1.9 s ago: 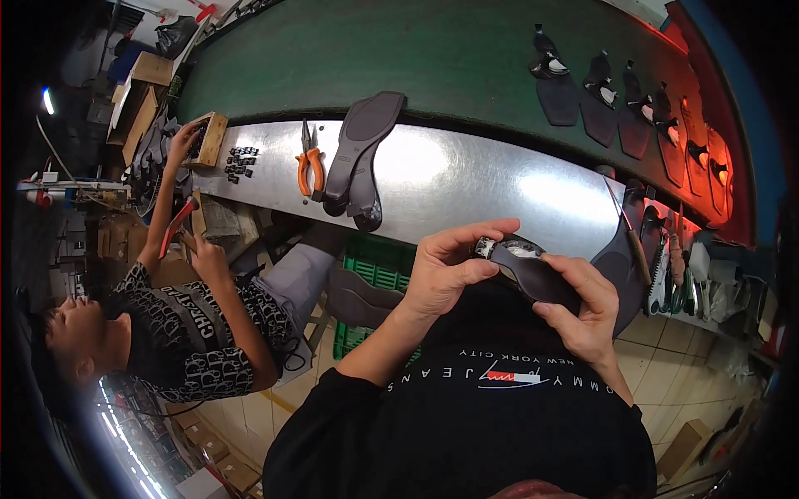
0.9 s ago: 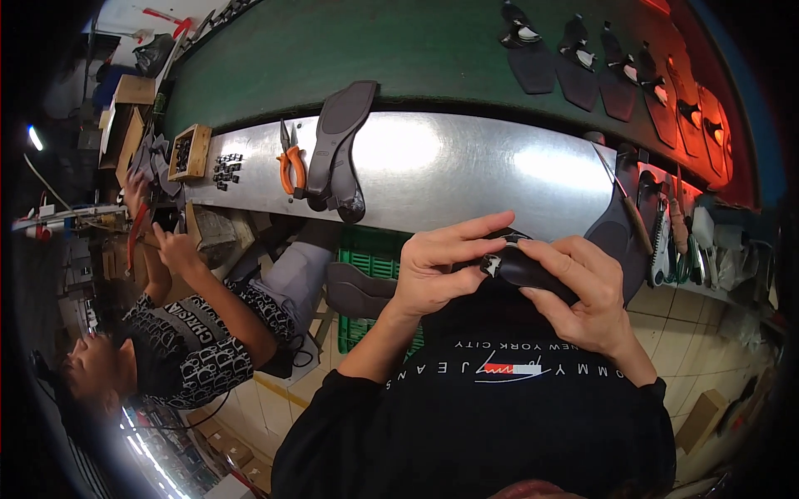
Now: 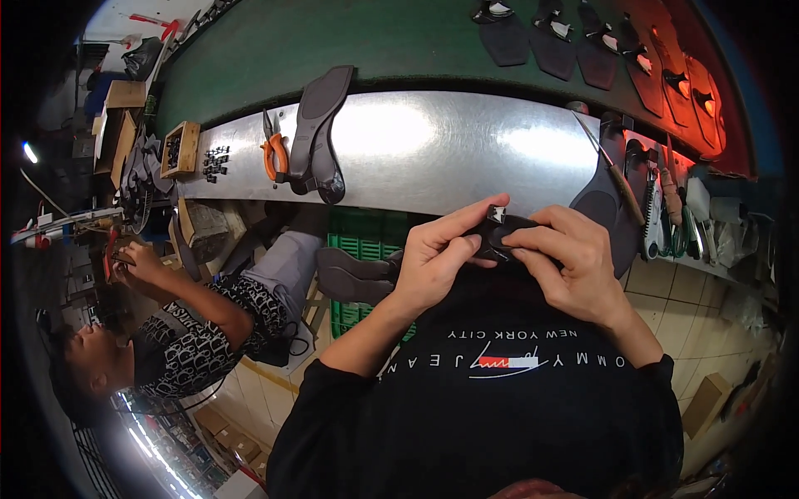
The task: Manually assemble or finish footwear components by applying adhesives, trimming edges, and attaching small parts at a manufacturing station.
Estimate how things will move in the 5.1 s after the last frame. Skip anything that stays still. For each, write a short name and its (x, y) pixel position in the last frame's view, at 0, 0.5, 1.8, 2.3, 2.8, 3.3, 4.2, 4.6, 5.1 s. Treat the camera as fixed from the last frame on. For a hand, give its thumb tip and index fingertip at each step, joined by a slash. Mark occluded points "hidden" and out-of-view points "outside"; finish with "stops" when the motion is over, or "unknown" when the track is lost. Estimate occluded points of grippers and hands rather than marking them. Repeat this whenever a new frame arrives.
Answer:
dark shoe sole with heel: (518, 235) (526, 236) (510, 239) (511, 245) (494, 237) (478, 147) (523, 162) (577, 184) (583, 195)
wooden-handled metal awl: (614, 172) (614, 172) (614, 172) (614, 172) (614, 172) (608, 152) (536, 216) (516, 264) (507, 290)
left hand: (471, 241)/(498, 198) (488, 244)/(507, 203) (488, 216)/(513, 216) (499, 238)/(508, 230) (494, 229)/(502, 224) (432, 185)/(446, 175) (469, 185)/(489, 201) (432, 200)/(480, 227) (380, 219)/(462, 243)
right hand: (526, 252)/(519, 240) (533, 267)/(525, 249) (529, 243)/(541, 243) (525, 241)/(545, 235) (530, 237)/(533, 229) (607, 174)/(610, 153) (543, 233)/(521, 213) (522, 271)/(513, 230) (522, 292)/(515, 283)

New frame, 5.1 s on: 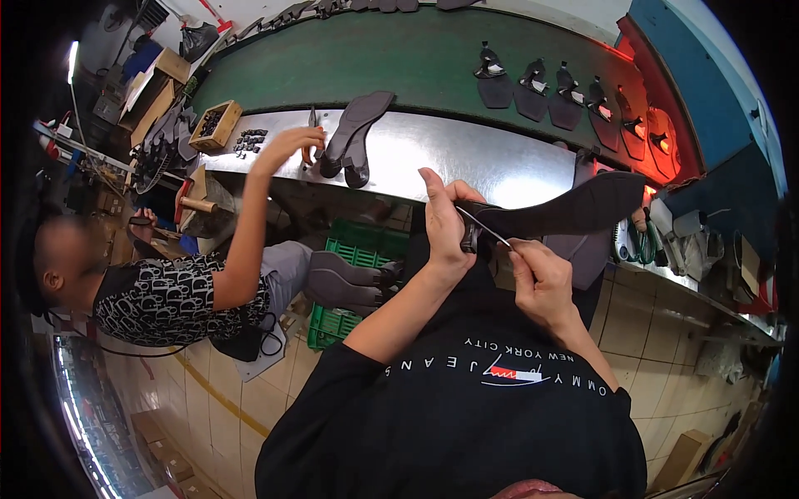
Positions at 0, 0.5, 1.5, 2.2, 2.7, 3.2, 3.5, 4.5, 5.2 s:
dark shoe sole with heel: (562, 212) (463, 118) (392, 136) (400, 127) stops
dark square-toed shoe sole: (493, 84) (493, 84) (493, 84) (485, 93) (528, 89) (603, 198) (559, 202) (554, 210) (553, 206)
black kitten heel: (491, 70) (491, 70) (491, 70) (488, 71) (532, 68) (536, 171) (528, 178) (530, 186) (536, 186)
wooden-handled metal awl: (506, 243) (508, 219) (591, 167) (592, 179) (604, 166) stops
left hand: (414, 173)/(470, 207) (436, 158)/(481, 179) (376, 152)/(357, 150) (484, 75)/(475, 80) (522, 82)/(517, 70) (517, 183)/(522, 163) (517, 195)/(521, 167) (519, 203)/(526, 173) (515, 205)/(532, 180)
right hand: (516, 251)/(511, 243) (516, 234)/(515, 228) (597, 192)/(597, 175) (584, 212)/(588, 188) (616, 195)/(613, 186) (601, 196)/(606, 176) (561, 218)/(565, 185) stops

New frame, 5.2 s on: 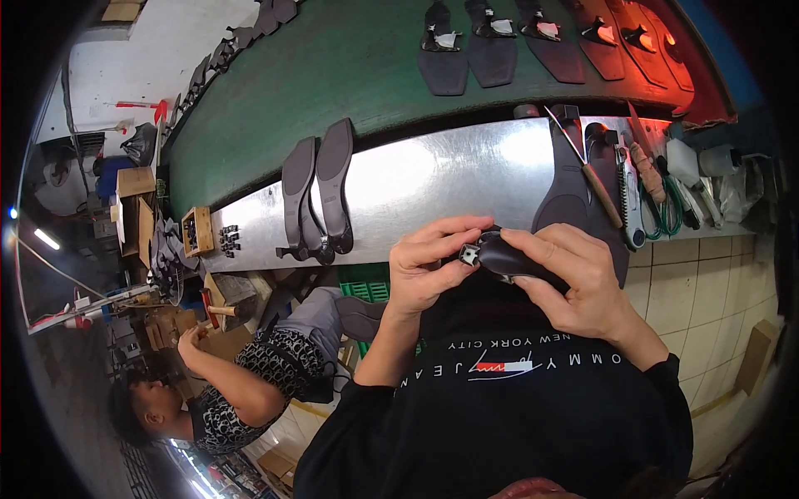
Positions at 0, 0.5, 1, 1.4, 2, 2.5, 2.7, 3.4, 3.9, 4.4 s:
dark square-toed shoe sole: (514, 258) (510, 260) (512, 249) (508, 246) (505, 247) (509, 250) (495, 249) (505, 253) (496, 253) (461, 166)
black kitten heel: (479, 253) (485, 259) (487, 240) (487, 240) (485, 235) (481, 235) (469, 246) (467, 266) (467, 269) (405, 247)
left hand: (469, 267)/(478, 233) (464, 270)/(483, 240) (465, 252)/(484, 213) (469, 251)/(487, 213) (475, 249)/(488, 208) (471, 244)/(485, 208) (461, 224)/(463, 188) (477, 251)/(487, 242) (483, 250)/(482, 253) (396, 223)/(404, 206)
right hand: (527, 279)/(515, 234) (517, 279)/(509, 238) (518, 262)/(509, 241) (513, 263)/(504, 253) (509, 281)/(508, 260) (505, 278)/(507, 263) (506, 272)/(505, 255) (505, 268)/(508, 242) (505, 258)/(509, 249) (596, 162)/(599, 146)

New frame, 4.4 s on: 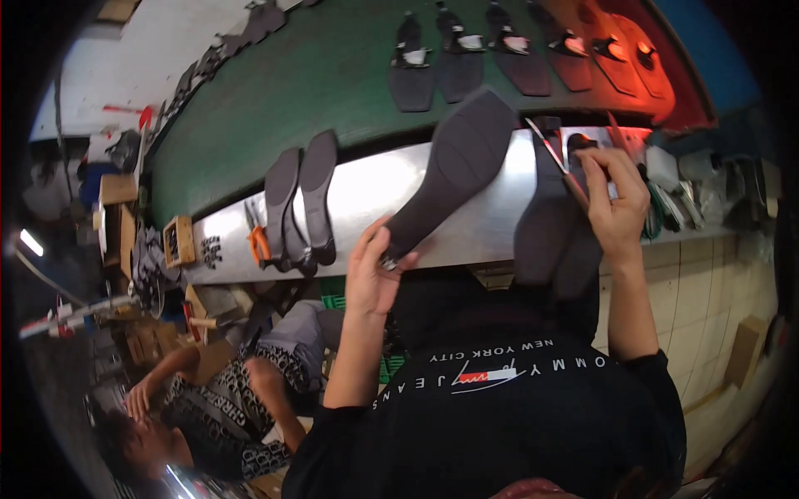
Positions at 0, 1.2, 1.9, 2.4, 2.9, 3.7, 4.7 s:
dark square-toed shoe sole: (449, 175) (482, 182) (520, 195) (528, 200) (462, 130) (480, 155) (492, 179)
black kitten heel: (393, 254) (449, 260) (446, 247) (437, 250) (431, 240) (436, 261) (472, 248)
wooden-handled metal awl: (564, 172) (487, 227) (511, 256) (461, 261) (466, 261) (453, 273) (478, 250)
left hand: (383, 231)/(390, 214) (434, 218)/(458, 226) (394, 206)/(437, 228) (367, 213)/(428, 232) (369, 190)/(418, 214) (403, 186)/(444, 208) (448, 194)/(455, 220)
right hand: (582, 170)/(584, 155) (500, 242)/(480, 227) (508, 238)/(481, 231) (471, 271)/(466, 266) (484, 272)/(478, 270) (465, 281)/(474, 285) (461, 267)/(454, 243)

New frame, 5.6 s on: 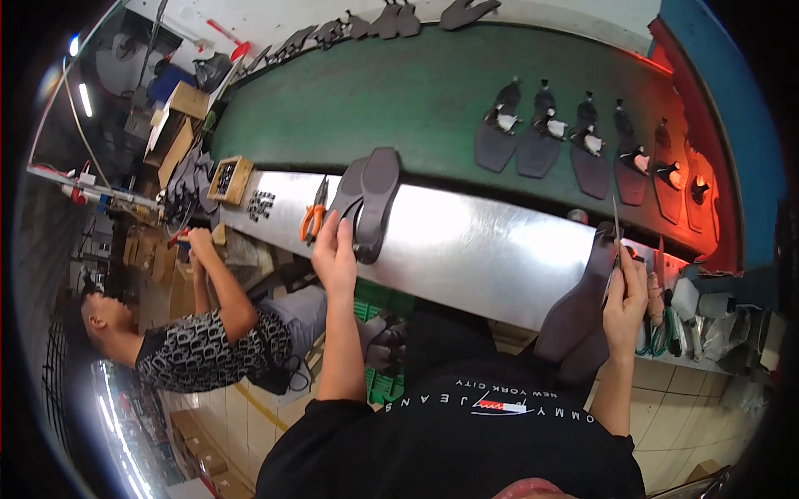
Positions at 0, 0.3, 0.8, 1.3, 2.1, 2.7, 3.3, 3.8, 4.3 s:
dark square-toed shoe sole: (497, 137) (497, 137) (500, 115) (519, 148) (546, 301) (531, 317) (532, 322) (521, 327) (520, 326)
black kitten heel: (502, 120) (502, 120) (502, 126) (500, 122) (494, 304) (499, 305) (489, 306) stops
wooden-handled metal awl: (617, 256) (630, 259) (604, 294) (607, 287) stops
left hand: (343, 222)/(336, 213) (462, 139)/(445, 120) (511, 135)/(502, 124) (512, 136)/(502, 118) (485, 298)/(493, 275) (488, 314)/(496, 290) (477, 308)/(486, 277) (478, 314)/(488, 286) (482, 317)/(494, 287)
right hand: (619, 271)/(621, 245) (628, 274)/(634, 251) (618, 276)/(619, 256) (630, 291)/(622, 298) (535, 334)/(555, 321) (522, 348)/(533, 290) (526, 342)/(540, 309) (521, 347)/(529, 315) (522, 346)/(528, 312)

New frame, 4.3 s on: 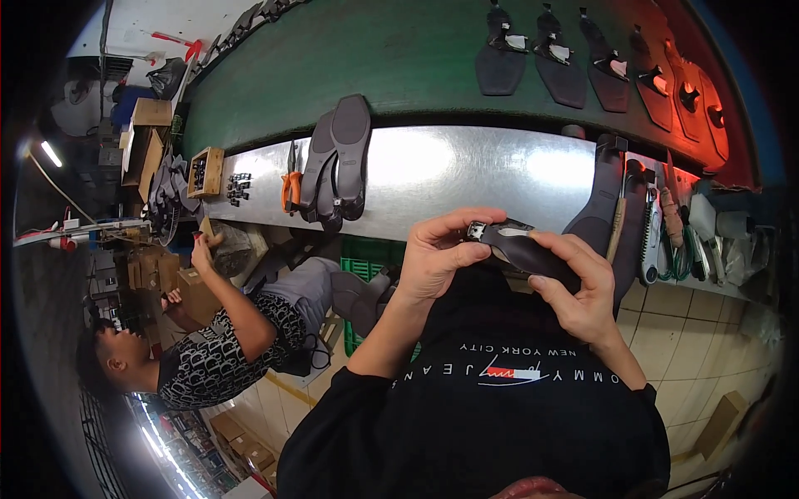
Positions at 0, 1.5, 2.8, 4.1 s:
dark square-toed shoe sole: (531, 256) (524, 260) (522, 271) (508, 266)
black kitten heel: (492, 237) (499, 247) (503, 250) (486, 279)
left hand: (486, 252)/(493, 216) (476, 256)/(499, 221) (489, 259)/(510, 229) (490, 256)/(510, 244)
right hand: (537, 279)/(538, 239) (522, 269)/(522, 237) (517, 294)/(518, 275) (523, 272)/(534, 270)

